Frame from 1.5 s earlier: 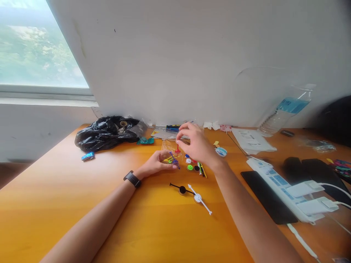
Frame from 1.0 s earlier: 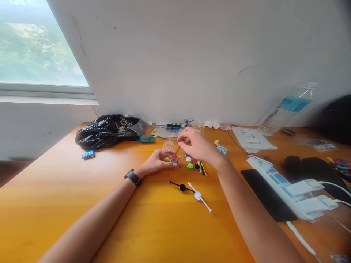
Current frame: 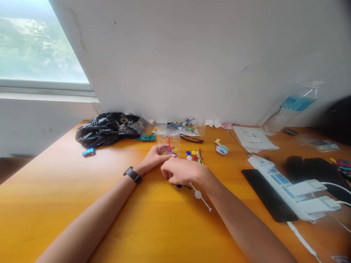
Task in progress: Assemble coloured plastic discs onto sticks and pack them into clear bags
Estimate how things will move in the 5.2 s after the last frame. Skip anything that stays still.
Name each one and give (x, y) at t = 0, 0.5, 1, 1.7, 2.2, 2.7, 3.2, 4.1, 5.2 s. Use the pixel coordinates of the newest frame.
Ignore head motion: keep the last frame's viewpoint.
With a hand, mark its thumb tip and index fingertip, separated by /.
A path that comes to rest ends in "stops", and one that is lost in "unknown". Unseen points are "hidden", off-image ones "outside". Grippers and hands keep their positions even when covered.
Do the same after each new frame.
clear zip bag with coloured toys: (168, 146) (171, 150) (171, 150) (171, 151) (172, 152) (170, 151) (171, 154) (168, 153) (166, 153)
red disc-and-stick toy: (169, 148) (172, 152) (172, 153) (172, 154) (173, 153) (172, 153) (172, 155) hidden (168, 154)
black disc-and-stick toy: (180, 185) (182, 128) (179, 137) (177, 156) (177, 156) (176, 155) (176, 157) hidden (172, 156)
white disc-and-stick toy: (198, 194) (198, 194) (198, 194) (198, 194) (198, 194) (198, 195) (179, 134) (165, 154) (159, 154)
left hand: (176, 156)/(173, 149) (179, 161)/(176, 154) (178, 163)/(176, 153) (178, 162)/(179, 153) (178, 163)/(177, 156) (178, 161)/(176, 153) (179, 163)/(177, 158) (177, 161)/(177, 157) (161, 139)/(161, 137)
right hand: (175, 184)/(168, 182) (187, 122)/(186, 123) (183, 130)/(179, 132) (181, 147)/(180, 150) (185, 145)/(181, 143) (191, 196)/(190, 187) (183, 128)/(181, 128) (172, 147)/(172, 150) (174, 139)/(175, 137)

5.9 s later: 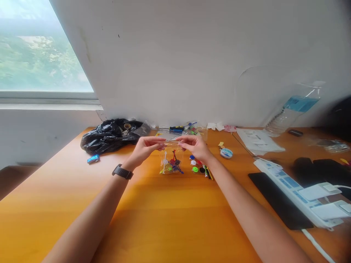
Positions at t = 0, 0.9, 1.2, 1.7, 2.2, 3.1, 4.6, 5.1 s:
clear zip bag with coloured toys: (172, 159) (170, 165) (171, 164) (171, 161) (172, 162) (171, 165) (175, 132) (175, 132)
left hand: (164, 144)/(166, 140) (170, 149)/(168, 149) (168, 148)/(164, 151) (165, 143)/(163, 148) (165, 147)/(165, 146) (170, 151)/(167, 152) unknown
right hand: (177, 144)/(176, 142) (174, 149)/(174, 148) (177, 147)/(176, 147) (179, 145)/(178, 144) (181, 147)/(178, 145) (172, 152)/(177, 153) (201, 123)/(202, 123) (194, 127)/(193, 124)

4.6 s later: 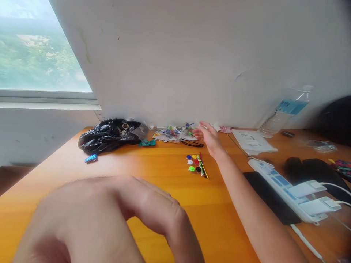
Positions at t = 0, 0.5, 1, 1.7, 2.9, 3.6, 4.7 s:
empty clear zip bag: hidden hidden hidden (140, 132) (131, 171) stops
blue disc: (189, 157) (189, 157) (189, 157) (189, 157) hidden (178, 166) hidden
white disc: (190, 162) (190, 162) (190, 162) (190, 162) hidden (184, 167) (187, 164)
black disc: (198, 169) (198, 169) (198, 169) (198, 169) hidden (197, 165) (196, 162)
white stick: (201, 166) (201, 166) (201, 166) (201, 166) hidden (193, 161) (189, 158)
green stick: (202, 167) (202, 167) (202, 167) (202, 167) hidden (198, 159) (195, 158)
right hand: (198, 123)/(199, 123) (191, 127)/(190, 125) (189, 134)/(186, 133) (194, 154)/(194, 149) (186, 175)/(183, 158) (195, 167)/(192, 159) (208, 159)/(207, 161)

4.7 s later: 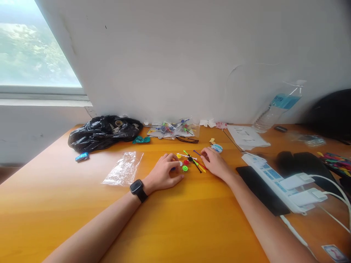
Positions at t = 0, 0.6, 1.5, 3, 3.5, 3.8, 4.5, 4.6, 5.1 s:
blue disc: hidden (172, 167) (175, 165) (167, 162) (167, 161) (165, 161) (161, 159) stops
blue stick: (196, 153) (195, 148) (176, 157) (170, 163) (166, 160) (164, 160) (160, 158) stops
white stick: (184, 155) (184, 155) (184, 155) (184, 155) (183, 154) (183, 154) (191, 148) (189, 147) (186, 151)
left hand: (183, 177)/(179, 174) (173, 170)/(178, 165) (184, 171)/(180, 165) (174, 163)/(175, 164) (170, 161)/(173, 159) (162, 157)/(169, 153) (180, 169)/(183, 171) (180, 169)/(184, 170) (183, 168)/(184, 165)
right hand: (202, 155)/(202, 157) (197, 150)/(198, 151) (182, 161)/(179, 162) (194, 153)/(194, 155) (187, 159)/(182, 158) (185, 160)/(183, 159) (193, 154)/(189, 152) stops

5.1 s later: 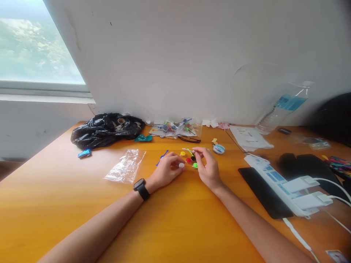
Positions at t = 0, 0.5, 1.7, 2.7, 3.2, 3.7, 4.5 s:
white disc: (181, 165) (179, 157) (180, 163) (175, 151) (158, 151) (154, 141) (155, 148)
white stick: (189, 150) (177, 158) (181, 163) (178, 150) (160, 151) (154, 140) (157, 148)
left hand: (185, 167)/(186, 165) (186, 162)/(183, 156) (186, 164)/(184, 163) (175, 147)/(173, 149) (160, 149)/(156, 151) (155, 142)/(155, 138) (158, 148)/(157, 151)
right hand: (197, 153)/(192, 151) (188, 160)/(184, 156) (188, 161)/(184, 162) (200, 155)/(197, 172) (193, 159)/(192, 175) (190, 161)/(192, 175) (197, 156)/(196, 157)

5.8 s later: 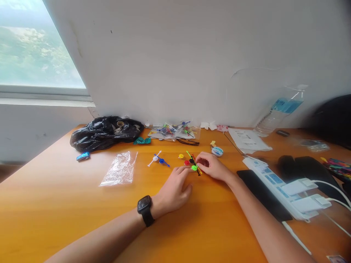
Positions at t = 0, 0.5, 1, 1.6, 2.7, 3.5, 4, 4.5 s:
yellow disc: (181, 156) (181, 156) (181, 156) (181, 156) (180, 161) (179, 171) (179, 168) (180, 167)
yellow stick: (198, 167) (197, 161) (195, 154) (188, 156) (187, 160) (185, 168) (185, 166) (186, 163)
left hand: (190, 185)/(198, 173) (186, 181)/(187, 172) (187, 184)/(187, 165) (196, 195)/(195, 170) stops
right hand: (197, 164)/(196, 165) (200, 158)/(200, 160) (198, 155)/(197, 155) (193, 157)/(190, 155) (193, 161)/(188, 160) (191, 165)/(187, 165) (192, 164)/(188, 164) (194, 162)/(189, 163)

